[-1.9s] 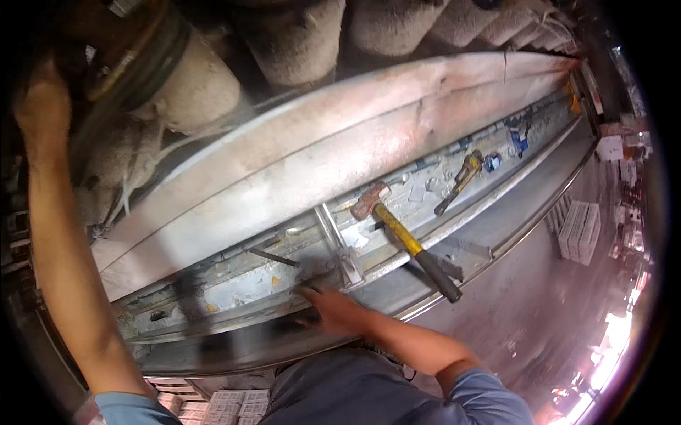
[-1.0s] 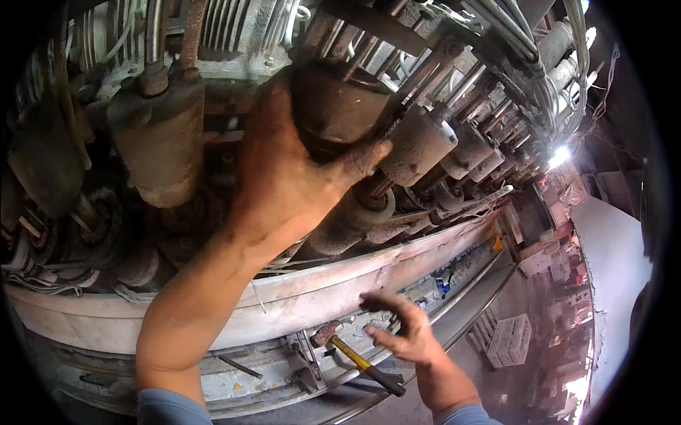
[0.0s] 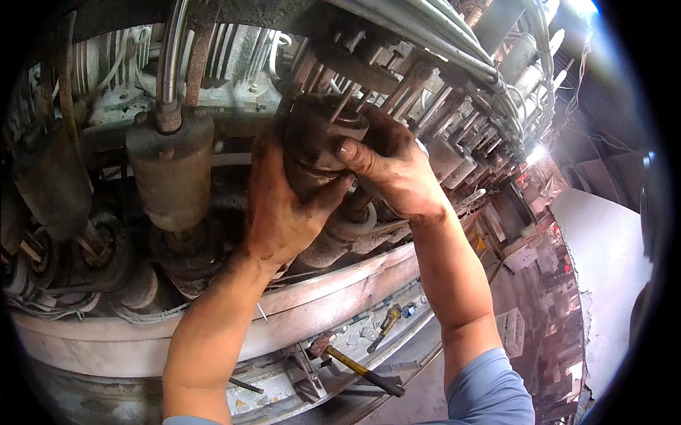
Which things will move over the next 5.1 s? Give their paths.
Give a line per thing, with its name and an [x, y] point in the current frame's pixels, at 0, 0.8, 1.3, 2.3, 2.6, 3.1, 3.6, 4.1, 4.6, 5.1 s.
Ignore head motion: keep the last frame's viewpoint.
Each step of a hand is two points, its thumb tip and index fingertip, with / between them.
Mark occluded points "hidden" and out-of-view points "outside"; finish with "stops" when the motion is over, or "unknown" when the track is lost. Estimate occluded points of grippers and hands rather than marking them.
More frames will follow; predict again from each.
dark metal cylindrical housing: [322, 138] [324, 136] [316, 141] [342, 120] [337, 127] [326, 133] [322, 132] [329, 129] [310, 138] [287, 138]
left hand: [345, 180]/[300, 122] [355, 178]/[305, 108] [342, 181]/[286, 113] [386, 151]/[332, 97] [373, 158]/[322, 101] [360, 161]/[314, 102] [354, 161]/[305, 101] [364, 160]/[307, 102] [342, 172]/[293, 107] [330, 169]/[287, 102]
right hand: [342, 149]/[328, 107] [344, 154]/[330, 108] [347, 146]/[369, 97] [418, 59]/[390, 32] [411, 73]/[395, 45] [411, 64]/[390, 36] [396, 67]/[393, 46] [384, 90]/[373, 73] [373, 160]/[389, 80] [319, 134]/[312, 30]

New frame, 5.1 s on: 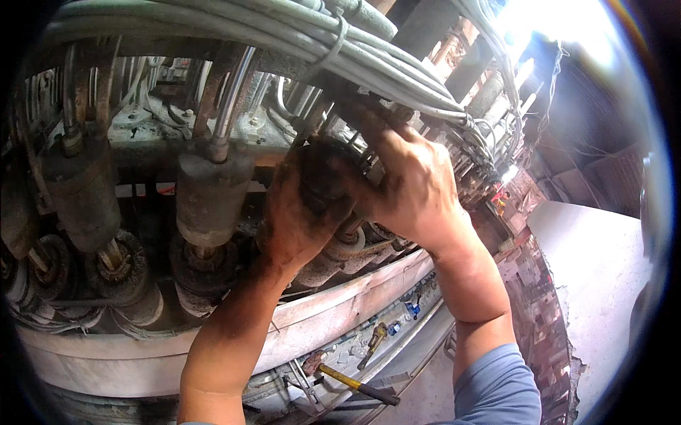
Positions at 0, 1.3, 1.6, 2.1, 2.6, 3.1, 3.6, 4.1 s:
dark metal cylindrical housing: [325, 173] [336, 179] [333, 180] [324, 210] hidden hidden hidden hidden
left hand: [348, 193]/[321, 147] [362, 204]/[316, 161] [359, 205]/[315, 165] [341, 218]/[316, 189] [357, 270]/[295, 236] outside unknown
right hand: [349, 172]/[349, 106] [397, 370]/[403, 364] [404, 368]/[408, 363] [400, 365]/[420, 361] [399, 378]/[408, 368] [405, 393]/[414, 387] unknown

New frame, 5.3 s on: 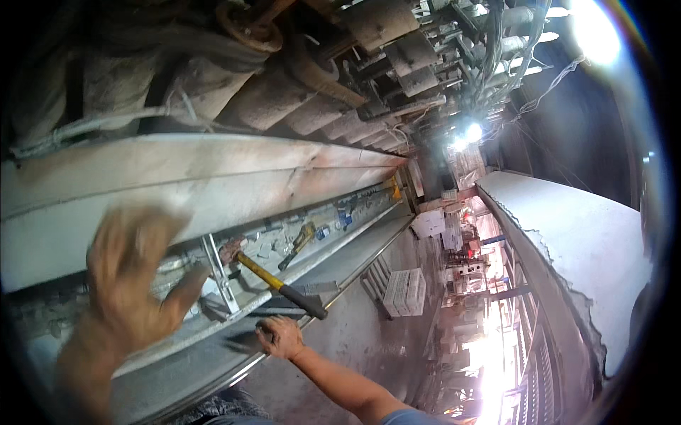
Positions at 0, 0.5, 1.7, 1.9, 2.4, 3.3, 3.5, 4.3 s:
left hand: [199, 269]/[177, 219] outside outside outside outside stops
right hand: [257, 331]/[260, 324] [260, 328]/[266, 320] outside outside outside outside outside outside

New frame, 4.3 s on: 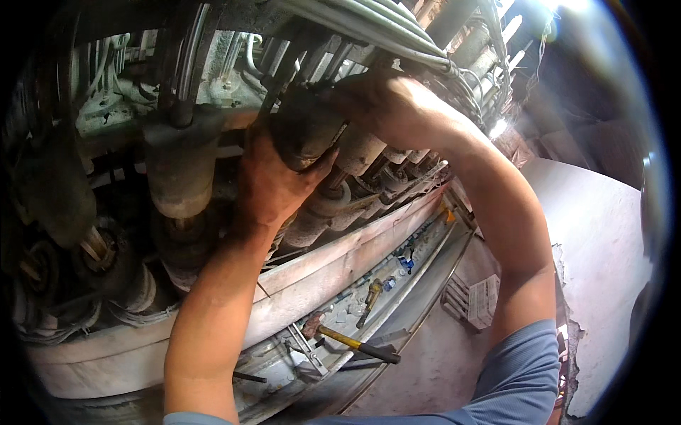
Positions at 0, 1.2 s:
left hand: [333, 156]/[286, 105] [344, 153]/[308, 116]
right hand: [337, 108]/[339, 99] [340, 86]/[335, 77]

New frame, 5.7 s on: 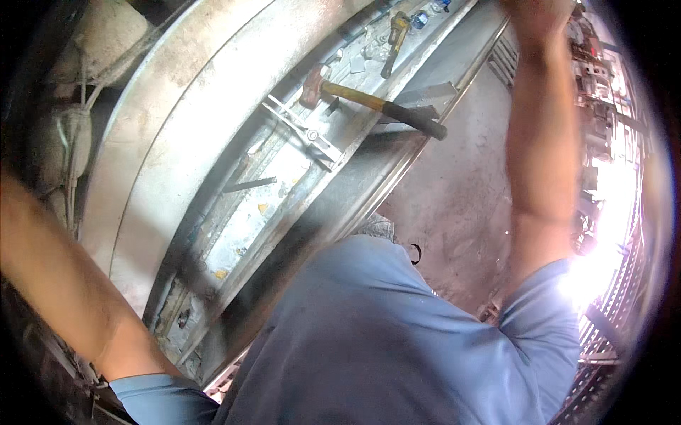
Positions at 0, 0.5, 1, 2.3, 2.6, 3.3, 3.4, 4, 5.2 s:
sledgehammer with yellow and black handle: [368, 101] [368, 101] [368, 101] [368, 101] [368, 101] [368, 101] [368, 101] [368, 101] [379, 83]
right hand: outside [447, 73]/[451, 77] [462, 86]/[471, 87] [490, 79]/[499, 85] [489, 80]/[500, 85] [477, 80]/[486, 86] [471, 79]/[481, 84] [454, 59]/[465, 60] [392, 61]/[386, 52]

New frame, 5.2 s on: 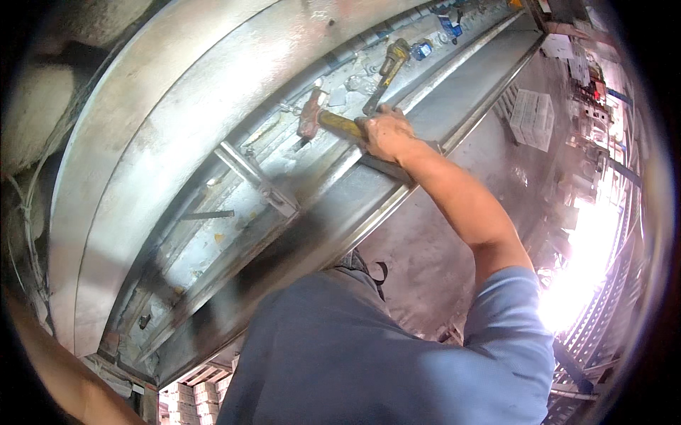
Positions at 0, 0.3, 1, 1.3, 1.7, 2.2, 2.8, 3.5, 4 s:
sledgehammer with yellow and black handle: [356, 132] [351, 125] [385, 133] stops
thin metal hex key: hidden hidden hidden [274, 161] [154, 336] hidden hidden hidden hidden
right hand: [365, 138]/[361, 123] [313, 113]/[319, 96] [256, 107]/[271, 90] [250, 166]/[256, 160] [126, 334]/[139, 290] unknown

